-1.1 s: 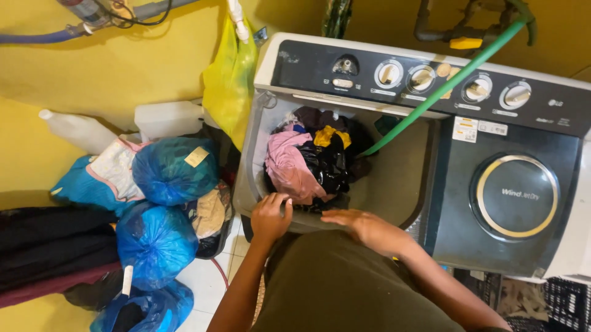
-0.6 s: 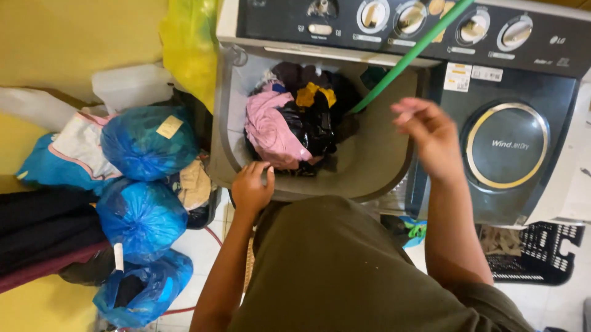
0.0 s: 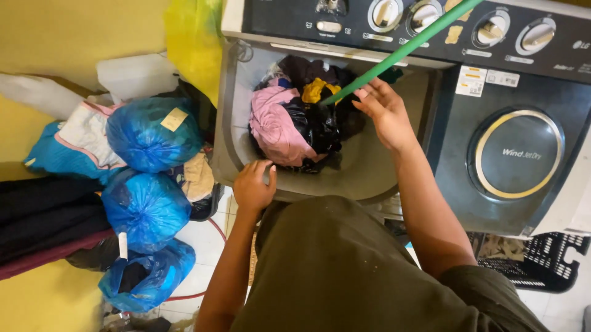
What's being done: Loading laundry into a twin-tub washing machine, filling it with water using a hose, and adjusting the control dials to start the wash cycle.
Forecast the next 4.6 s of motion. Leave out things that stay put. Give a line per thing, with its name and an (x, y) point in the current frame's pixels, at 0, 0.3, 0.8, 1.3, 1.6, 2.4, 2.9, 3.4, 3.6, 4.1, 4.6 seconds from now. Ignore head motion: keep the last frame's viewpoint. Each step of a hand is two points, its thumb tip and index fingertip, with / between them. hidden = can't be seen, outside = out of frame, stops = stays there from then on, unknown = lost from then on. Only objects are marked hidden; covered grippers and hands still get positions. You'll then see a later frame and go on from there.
green water hose: (425, 36) (419, 25) stops
right hand: (359, 92)/(365, 76) (358, 85)/(358, 66) stops

